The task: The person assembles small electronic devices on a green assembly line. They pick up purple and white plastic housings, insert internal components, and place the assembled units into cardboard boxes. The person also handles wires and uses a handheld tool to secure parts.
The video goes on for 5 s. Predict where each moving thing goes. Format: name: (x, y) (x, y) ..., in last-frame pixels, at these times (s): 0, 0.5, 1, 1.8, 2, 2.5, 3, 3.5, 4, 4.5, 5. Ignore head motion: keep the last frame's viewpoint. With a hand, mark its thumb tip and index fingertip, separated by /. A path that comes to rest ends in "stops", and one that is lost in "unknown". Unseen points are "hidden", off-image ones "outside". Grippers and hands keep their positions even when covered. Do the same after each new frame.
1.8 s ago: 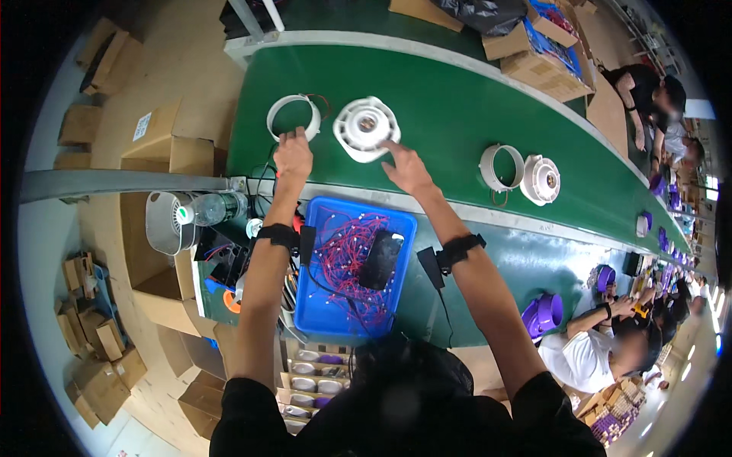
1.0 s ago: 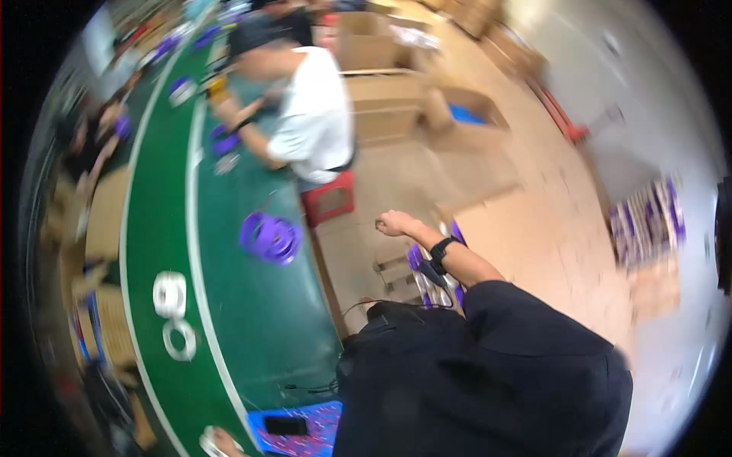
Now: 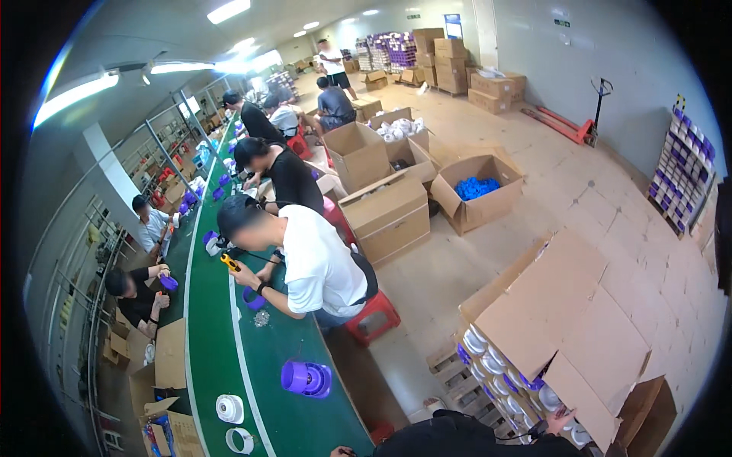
large flat cardboard sheet: (566, 326) (590, 308) (616, 227) (525, 184) (505, 174) (504, 187) (514, 158) (533, 130) (523, 136) (500, 149) (476, 157)
left hand: (350, 447)/(351, 448) (354, 443)/(359, 443) (331, 391)/(339, 389) (389, 218)/(407, 224) (402, 201)/(406, 200) (424, 190)/(423, 190) (464, 152)/(464, 146) (494, 122)/(495, 122) (487, 122)/(487, 122) (479, 132)/(475, 133) (471, 141)/(468, 141)
right hand: (565, 406)/(574, 405) (620, 374)/(619, 368) (654, 282)/(652, 276) (607, 206)/(606, 192) (623, 244)/(626, 232) (599, 234)/(600, 233) (571, 203)/(578, 202) (593, 168)/(596, 172) (567, 125)/(569, 128) (528, 141)/(527, 141) (517, 167)/(517, 171)

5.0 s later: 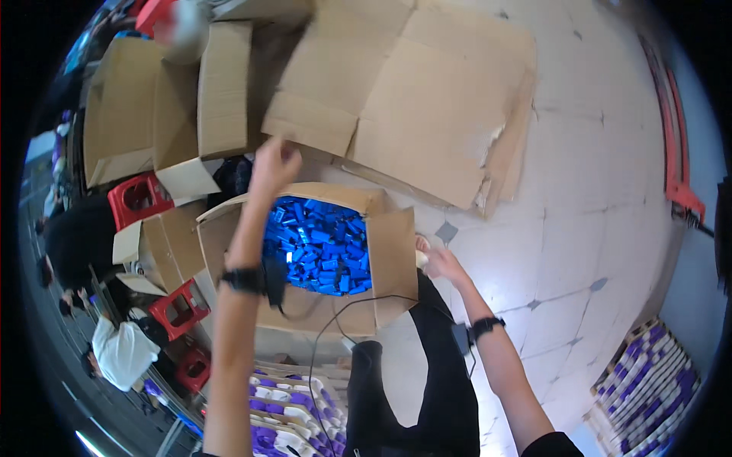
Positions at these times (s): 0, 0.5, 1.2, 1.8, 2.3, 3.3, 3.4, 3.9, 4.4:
purple plastic housing: (223, 421) (223, 421) (223, 421) (223, 421) (223, 421) (231, 402) (227, 405) (177, 406) (180, 408)
purple plastic housing: (236, 432) (236, 432) (236, 432) (236, 432) (236, 432) (207, 415) (189, 404) (152, 363) (160, 389)
left hand: (296, 152)/(294, 139) (298, 374)/(297, 368) (354, 408)/(357, 407) (248, 421)/(250, 417) (223, 408)/(228, 398) (236, 402)/(244, 400) (232, 407)/(239, 405) (188, 407)/(188, 406) (208, 419)/(211, 415)
right hand: (427, 254)/(423, 255) (530, 284)/(525, 281) (277, 320)/(283, 313) (179, 310)/(182, 307) (200, 409)/(200, 403) (202, 412)/(202, 410) (182, 401)/(182, 398) (152, 365)/(152, 360) (178, 417)/(181, 414)

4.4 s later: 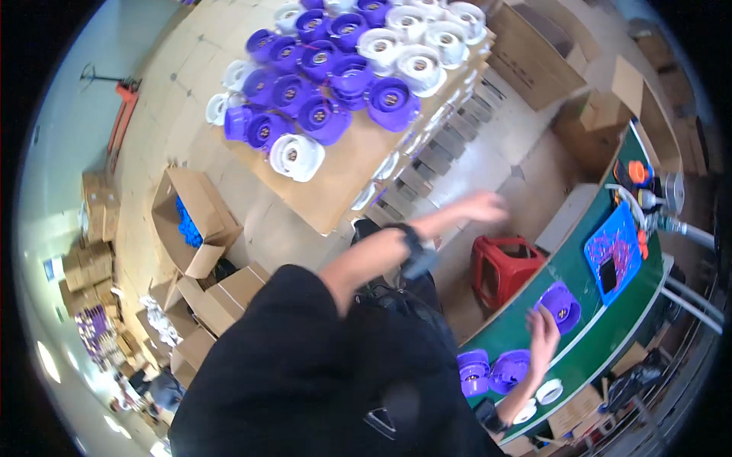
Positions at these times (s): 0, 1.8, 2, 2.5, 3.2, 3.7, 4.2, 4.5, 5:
purple plastic housing: (323, 118) (332, 155) (333, 155) (328, 154) (302, 134) (250, 145) (538, 238) (611, 348) (556, 340)
white plastic housing: (296, 157) (297, 188) (297, 186) (299, 188) (301, 189) (304, 171) (309, 148) (437, 139) (612, 288)
purple plastic ring with wire: (350, 75) (350, 75) (350, 75) (350, 75) (351, 100) (455, 174) (572, 298) (610, 358) (539, 372)
left hand: (496, 219)/(492, 214) (281, 196)/(278, 197) (282, 195)/(281, 190) (284, 196)/(283, 189) (286, 196)/(287, 187) (265, 181)/(262, 171) (291, 148)/(291, 139) (410, 126)/(414, 111) (618, 254)/(620, 249)
right hand: (535, 316)/(534, 306) (345, 164)/(356, 160) (346, 167)/(361, 166) (340, 168)/(353, 164) (318, 150)/(311, 156) (282, 154)/(282, 152) (538, 262)/(534, 243) (596, 360)/(604, 347) (544, 349)/(544, 342)

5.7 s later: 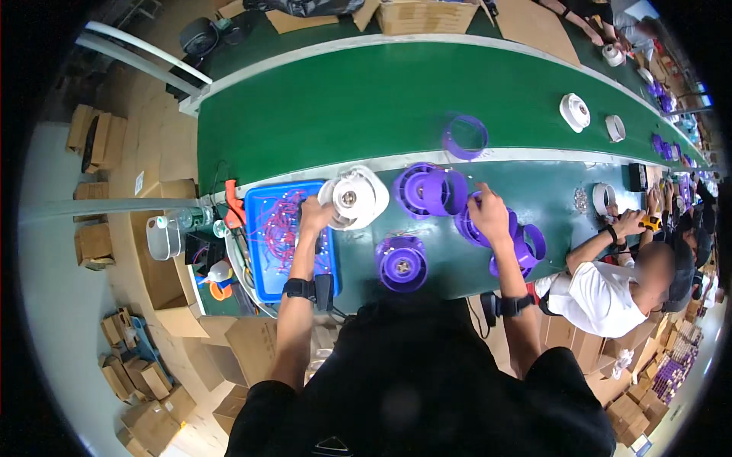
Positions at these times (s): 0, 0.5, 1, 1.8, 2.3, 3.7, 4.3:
purple plastic housing: (420, 191) (420, 191) (420, 191) (420, 191) (406, 188) (455, 191) (455, 191)
white plastic housing: (355, 198) (390, 116) (502, 156) stops
white plastic ring: (342, 200) (367, 117) (311, 127) (399, 74) stops
purple plastic ring with wire: (465, 137) (465, 137) (465, 137) (465, 137) (550, 144) (400, 256) (480, 300)
left hand: (328, 203)/(323, 203) (359, 120)/(366, 122) (296, 132)/(283, 129) (412, 142)/(407, 118) (381, 177)/(391, 157) (404, 270)/(427, 246) (483, 314)/(491, 305)
right hand: (471, 201)/(476, 188) (468, 247)/(465, 237) (454, 214)/(449, 204) (477, 158)/(480, 144) (530, 146)/(529, 147) (421, 364)/(433, 351) (414, 429)/(410, 430)

